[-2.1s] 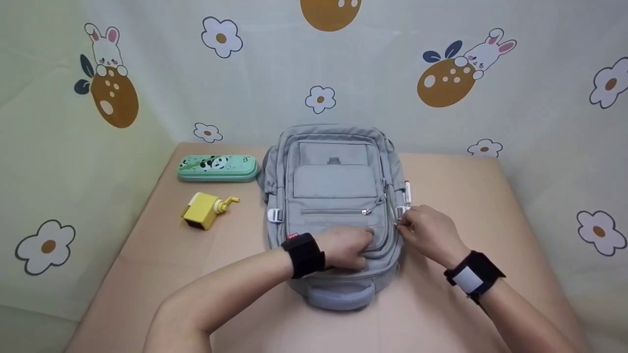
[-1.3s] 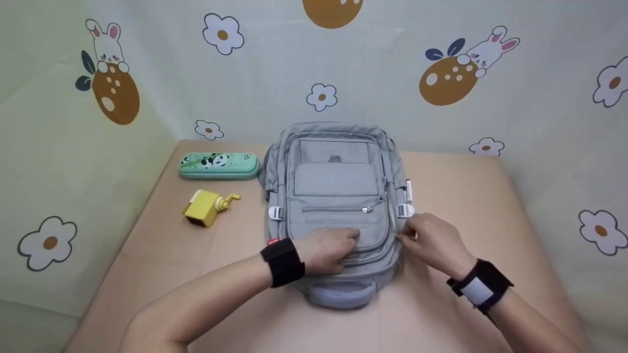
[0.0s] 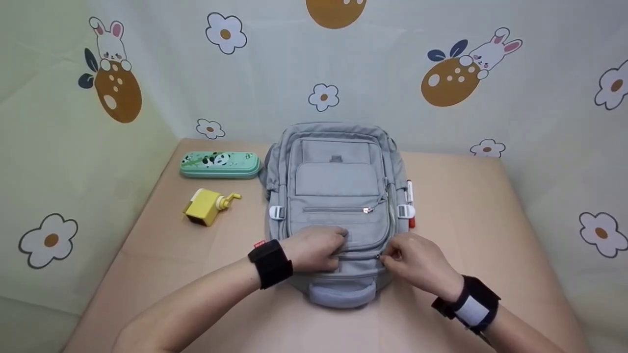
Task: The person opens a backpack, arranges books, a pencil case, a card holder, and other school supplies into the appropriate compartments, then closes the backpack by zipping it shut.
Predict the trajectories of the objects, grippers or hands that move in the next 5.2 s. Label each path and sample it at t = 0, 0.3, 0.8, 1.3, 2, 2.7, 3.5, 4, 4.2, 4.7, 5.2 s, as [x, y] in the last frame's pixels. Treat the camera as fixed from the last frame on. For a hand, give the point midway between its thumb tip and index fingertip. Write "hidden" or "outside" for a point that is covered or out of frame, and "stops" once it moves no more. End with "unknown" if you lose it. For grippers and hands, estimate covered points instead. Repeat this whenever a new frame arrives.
left hand: [329, 261] [318, 264] [302, 258] [301, 258] [302, 258] [302, 258] [332, 268] [323, 267] [323, 264] [302, 262] [283, 258]
right hand: [383, 263] [383, 261] [384, 263] [367, 269] [333, 266] [372, 261] stops

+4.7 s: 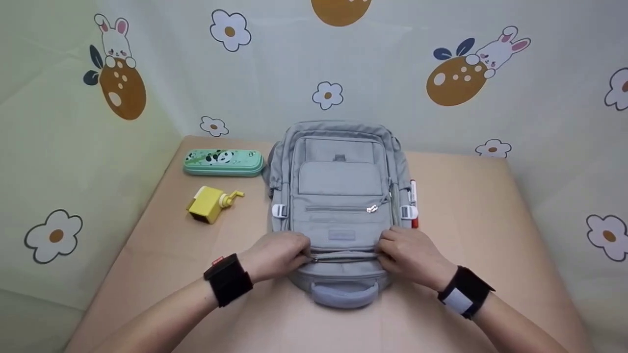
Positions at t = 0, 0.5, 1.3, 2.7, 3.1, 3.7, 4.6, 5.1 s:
left hand: [304, 261] [285, 257] [284, 260] [271, 229] [273, 229] [275, 218] [278, 187] [278, 183]
right hand: [376, 256] [376, 258] [326, 266] [313, 264] [298, 252] stops

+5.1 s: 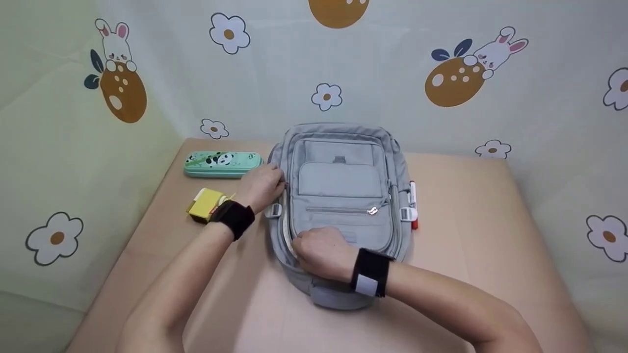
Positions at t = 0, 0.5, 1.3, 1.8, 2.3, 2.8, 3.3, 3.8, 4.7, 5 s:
left hand: [278, 185] [286, 212] [305, 204] [305, 198] [304, 175] [301, 161] [297, 158] [294, 171] [294, 169] [272, 164]
right hand: [299, 257] [303, 244] [313, 236] [398, 199] [389, 186] [376, 176] [374, 170] stops

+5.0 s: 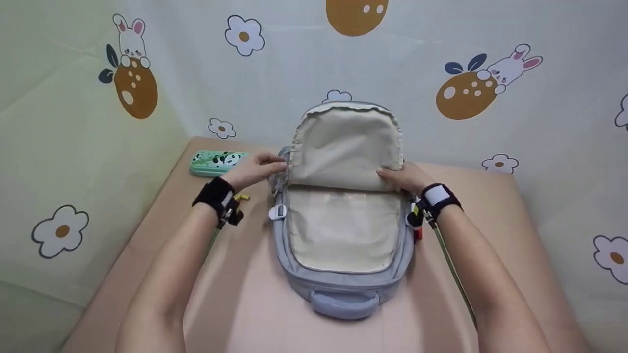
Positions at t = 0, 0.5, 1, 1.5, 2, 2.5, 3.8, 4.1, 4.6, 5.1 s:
yellow crank pencil sharpener: [240, 198] [219, 205] [220, 203] [287, 204] [373, 210] [378, 207] [370, 202] stops
left hand: [280, 168] [218, 199] [218, 206] [286, 205] [368, 211] [373, 208] [326, 175] [276, 144] [256, 156] [257, 169]

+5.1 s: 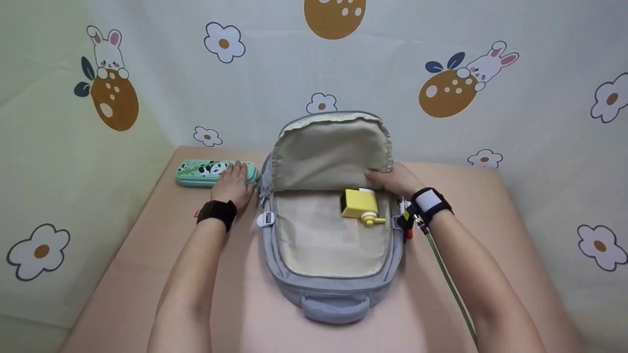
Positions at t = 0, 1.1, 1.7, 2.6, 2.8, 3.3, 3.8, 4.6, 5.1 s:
mint green panda pencil case: [216, 173] [204, 199] [206, 205] [229, 220] [258, 248] [311, 226] [317, 217] [315, 211] [303, 227]
left hand: [245, 176] [228, 218] [203, 196] [232, 212] [263, 236] [315, 221] [320, 208] [315, 205] [277, 179]
right hand: [365, 178] [366, 178] [366, 178] [366, 179] [366, 178] [367, 172] [368, 164] stops

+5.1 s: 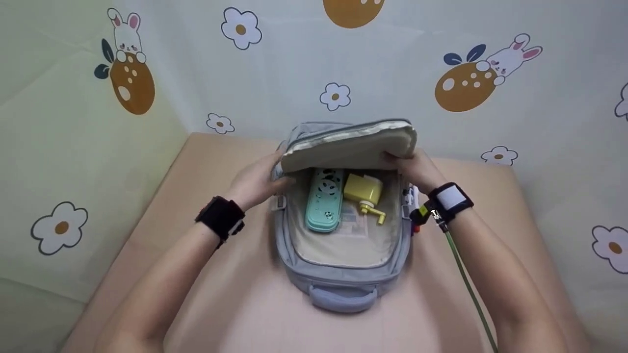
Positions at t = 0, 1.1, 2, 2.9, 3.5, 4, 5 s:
left hand: [289, 167] [293, 188] [289, 231] [287, 240] [287, 210] [286, 187] [280, 183]
right hand: [380, 155] [399, 182] [399, 234] [390, 247] [383, 233] [315, 197] [291, 188]

